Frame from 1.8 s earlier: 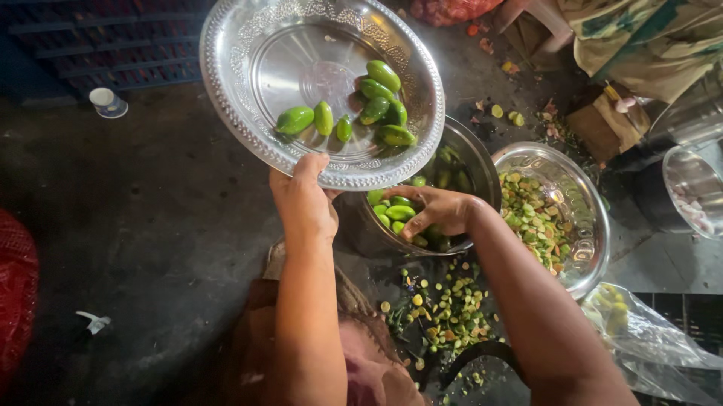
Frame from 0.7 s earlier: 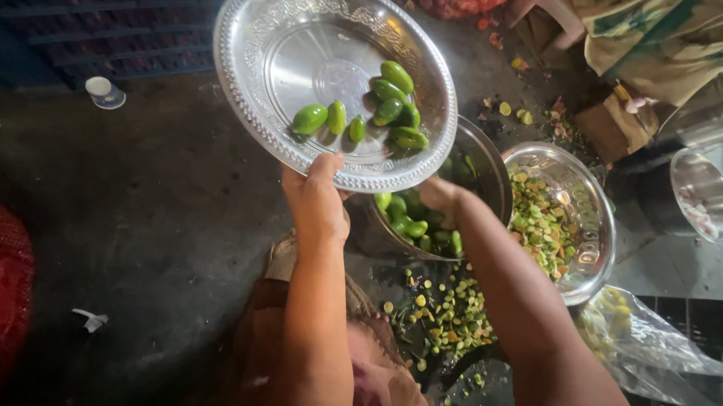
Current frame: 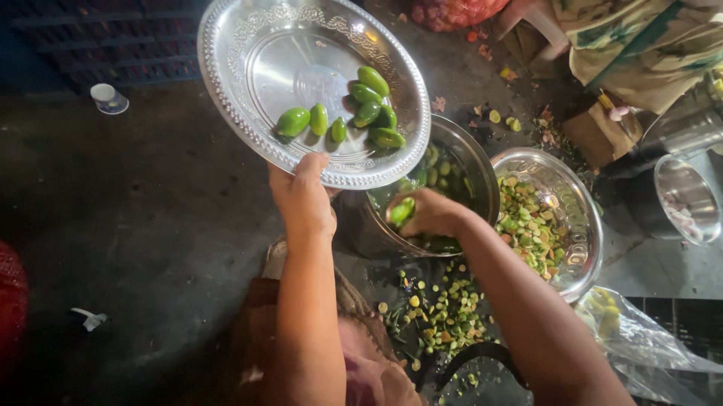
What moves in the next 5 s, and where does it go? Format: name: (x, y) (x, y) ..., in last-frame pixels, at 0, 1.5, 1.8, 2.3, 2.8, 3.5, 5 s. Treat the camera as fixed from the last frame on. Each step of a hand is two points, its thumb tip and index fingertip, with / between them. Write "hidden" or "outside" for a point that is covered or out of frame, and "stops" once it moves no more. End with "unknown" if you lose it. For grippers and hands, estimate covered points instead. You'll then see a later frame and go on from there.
embossed steel plate: (315, 83) (343, 89) (338, 88) (306, 83) (334, 87) (492, 137) (523, 158)
handful of green ivy gourds: (403, 211) (399, 94) (396, 92) (368, 88) (389, 96) hidden hidden
handful of green ivy gourds: hidden hidden hidden (431, 186) (494, 77) hidden hidden
left hand: (322, 157)/(290, 124) (327, 163)/(315, 126) (324, 162)/(312, 127) (310, 160)/(284, 125) (324, 161)/(314, 127) (431, 210)/(429, 198) (447, 224)/(452, 191)
right hand: (406, 235)/(387, 217) (389, 219)/(383, 216) (395, 232)/(382, 202) (422, 211)/(407, 176) (464, 116)/(469, 43) (412, 186)/(411, 189) (408, 205)/(392, 196)

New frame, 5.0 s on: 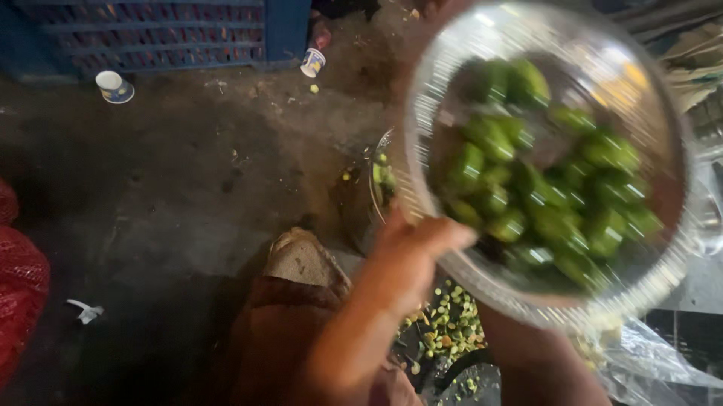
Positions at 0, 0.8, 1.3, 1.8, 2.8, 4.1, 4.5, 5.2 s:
embossed steel plate: (548, 164) (345, 89) (366, 88) (389, 68) (358, 81) (336, 76) (368, 89) (368, 84)
handful of green ivy gourds: hidden (430, 213) (577, 48) (375, 35) (339, 47) (328, 44) hidden hidden
handful of green ivy gourds: hidden hidden hidden hidden (446, 217) (543, 124) hidden hidden
left hand: (462, 232)/(466, 196) (330, 164)/(316, 128) (355, 168)/(340, 135) (353, 163)/(339, 132) (347, 167)/(328, 132) (337, 162)/(314, 123) (344, 165)/(332, 139) (349, 169)/(330, 148)
right hand: (413, 207)/(397, 196) (418, 220)/(410, 186) (535, 102)/(543, 38) (476, 163)/(463, 159) (433, 211)/(417, 204) (516, 152)/(514, 123) (557, 48)/(566, 14) (397, 192)/(394, 175)

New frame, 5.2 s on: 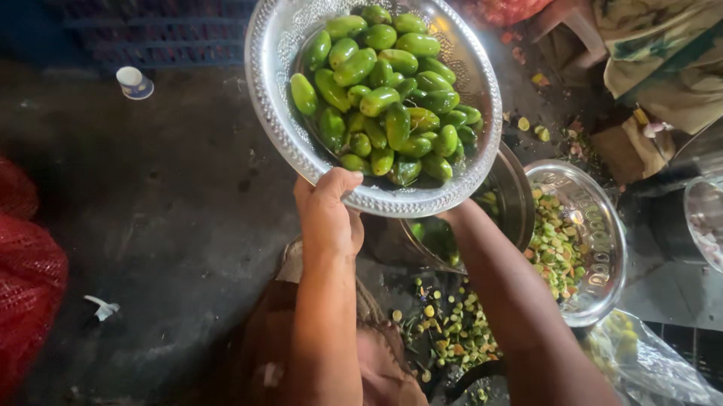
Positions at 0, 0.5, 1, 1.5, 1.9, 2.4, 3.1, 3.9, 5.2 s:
embossed steel plate: (373, 95) (363, 95) (361, 96) (349, 90) (355, 91) (360, 92) (373, 99) (364, 95) (469, 131)
handful of green ivy gourds: hidden hidden (430, 224) (492, 204) (543, 131) (380, 51) (389, 59) (380, 56) hidden
left hand: (352, 177)/(334, 155) (345, 178)/(328, 149) (342, 176)/(325, 147) (339, 174)/(320, 140) (340, 174)/(323, 144) (340, 177)/(323, 147) (345, 182)/(330, 155) (337, 183)/(323, 147) (405, 196)/(401, 177)
right hand: (401, 196)/(400, 179) (423, 222)/(412, 204) (428, 237)/(414, 194) (480, 219)/(470, 183) (515, 157)/(522, 108) (515, 160)/(508, 156) (404, 224)/(396, 216) (421, 247)/(405, 220) (609, 136)/(622, 94)

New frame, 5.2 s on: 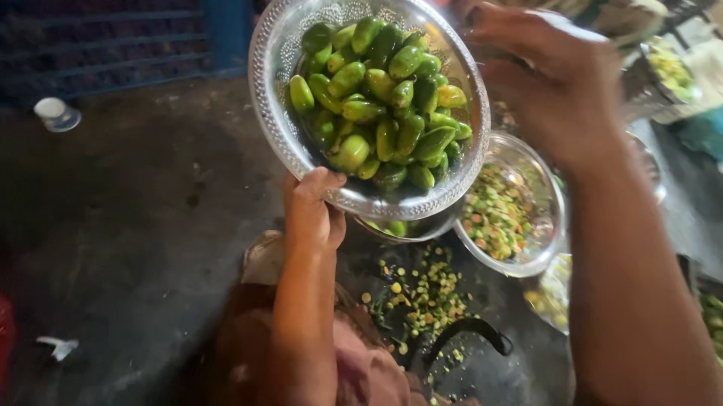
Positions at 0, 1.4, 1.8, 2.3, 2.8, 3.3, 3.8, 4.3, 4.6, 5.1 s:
embossed steel plate: (369, 104) (533, 361) (507, 353) (520, 355) stops
small green ivy gourd: hidden hidden hidden hidden hidden (450, 317) (438, 313) (440, 318) (434, 308) (421, 299)
left hand: (333, 176)/(327, 159) (482, 385)/(487, 374) (445, 367)/(446, 350) (417, 375)/(415, 370) outside (417, 365)/(413, 346) (437, 325)/(447, 306) (435, 325)/(447, 309) (426, 315)/(436, 300) (407, 301)/(415, 288)
right hand: (480, 88)/(482, 51) (567, 364)/(570, 367) (549, 363)/(555, 360) (466, 340)/(464, 324) (472, 326)/(481, 319) (456, 330)/(459, 315) (437, 323)/(443, 310) (444, 330)/(450, 321) (440, 322)/(445, 321) (429, 315)/(440, 300)

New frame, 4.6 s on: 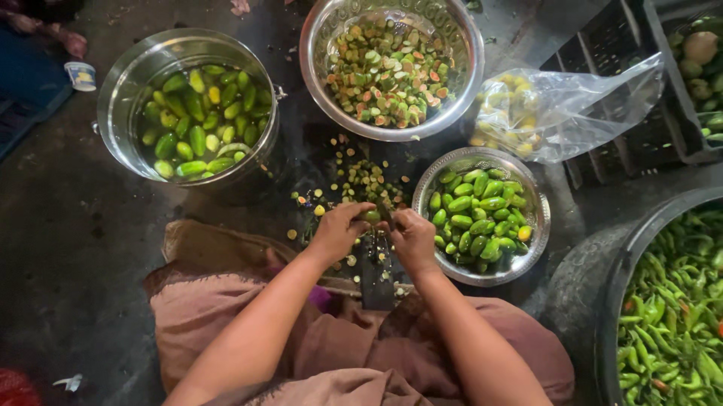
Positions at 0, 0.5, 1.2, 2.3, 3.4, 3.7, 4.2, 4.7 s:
small green ivy gourd: (372, 215) (364, 212) (359, 202) (383, 217) (375, 205) (385, 216) (376, 204) (386, 218)
left hand: (365, 227)/(370, 207) (355, 221)/(360, 204) (354, 209)/(357, 196) (375, 224)/(379, 205) (371, 210)/(373, 197) (378, 222)/(381, 206) (371, 209)/(376, 196) (377, 223)/(382, 206)
right hand: (384, 225)/(389, 222) (373, 224)/(377, 204) (371, 215)/(374, 206) (388, 227)/(390, 215) (387, 219)/(392, 206) (388, 225)/(390, 212) (382, 217)/(394, 199) (386, 228)/(391, 212)

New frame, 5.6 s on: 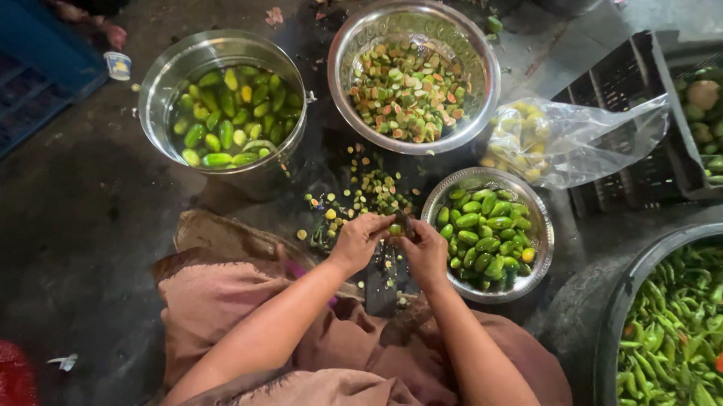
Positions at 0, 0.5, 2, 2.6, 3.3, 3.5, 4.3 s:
small green ivy gourd: (395, 229) (391, 222) (375, 227) (379, 226) (388, 225) (392, 226) (406, 225)
left hand: (388, 232)/(394, 214) (380, 225)/(384, 212) (361, 229)/(363, 220) (367, 228)/(370, 219) (375, 225)/(379, 218) (381, 224)/(386, 216) (395, 222)/(396, 214)
right hand: (394, 239)/(399, 225) (388, 232)/(396, 223) (382, 237)/(385, 223) (381, 234)/(385, 225) (386, 234)/(394, 220) (390, 233)/(394, 221) (399, 231)/(401, 217)

